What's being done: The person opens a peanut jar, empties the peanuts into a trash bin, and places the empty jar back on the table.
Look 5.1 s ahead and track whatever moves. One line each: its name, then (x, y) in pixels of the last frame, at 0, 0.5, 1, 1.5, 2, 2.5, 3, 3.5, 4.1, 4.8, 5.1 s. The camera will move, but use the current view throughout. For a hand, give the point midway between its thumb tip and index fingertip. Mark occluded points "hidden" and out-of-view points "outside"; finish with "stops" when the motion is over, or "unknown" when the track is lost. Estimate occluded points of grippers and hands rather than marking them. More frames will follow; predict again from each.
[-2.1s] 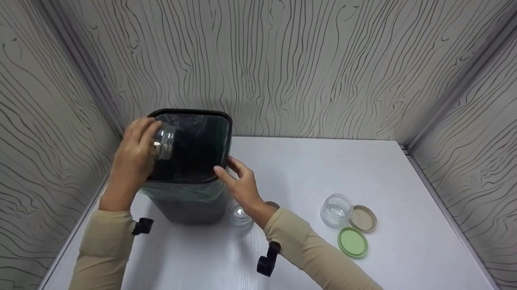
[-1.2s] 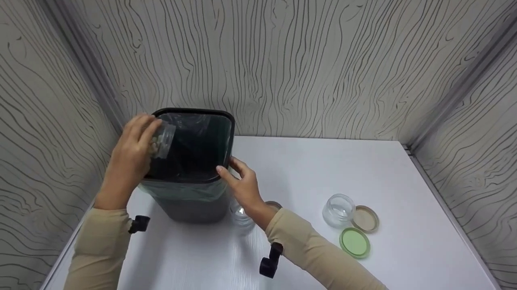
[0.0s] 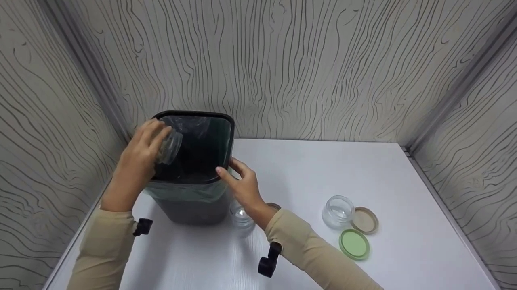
large clear glass jar: (164, 143) (162, 142) (160, 142) (168, 142) (168, 145) (170, 143) (175, 142) (178, 143) (174, 143) stops
left hand: (168, 147) (165, 145) (163, 146) (170, 143) (170, 146) (178, 147) (184, 148) (187, 148) (174, 144) (172, 151) (173, 154)

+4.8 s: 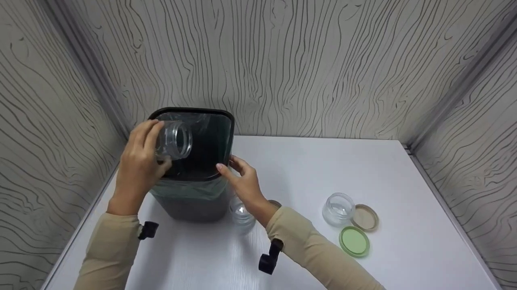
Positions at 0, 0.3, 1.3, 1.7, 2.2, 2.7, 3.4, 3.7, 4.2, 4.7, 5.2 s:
large clear glass jar: (170, 140) (172, 142) (176, 147) (183, 152) (196, 161) (212, 173) (240, 204) (247, 211) (250, 219) (252, 225) (254, 229)
left hand: (172, 148) (172, 151) (182, 155) (189, 160) (203, 167) (220, 179) (247, 209) (253, 216) (258, 224) (261, 230) (262, 233)
right hand: (230, 168) (229, 167) (236, 170) (241, 174) (252, 181) (259, 191) (269, 197) (273, 199) (276, 202) (282, 206) (285, 207)

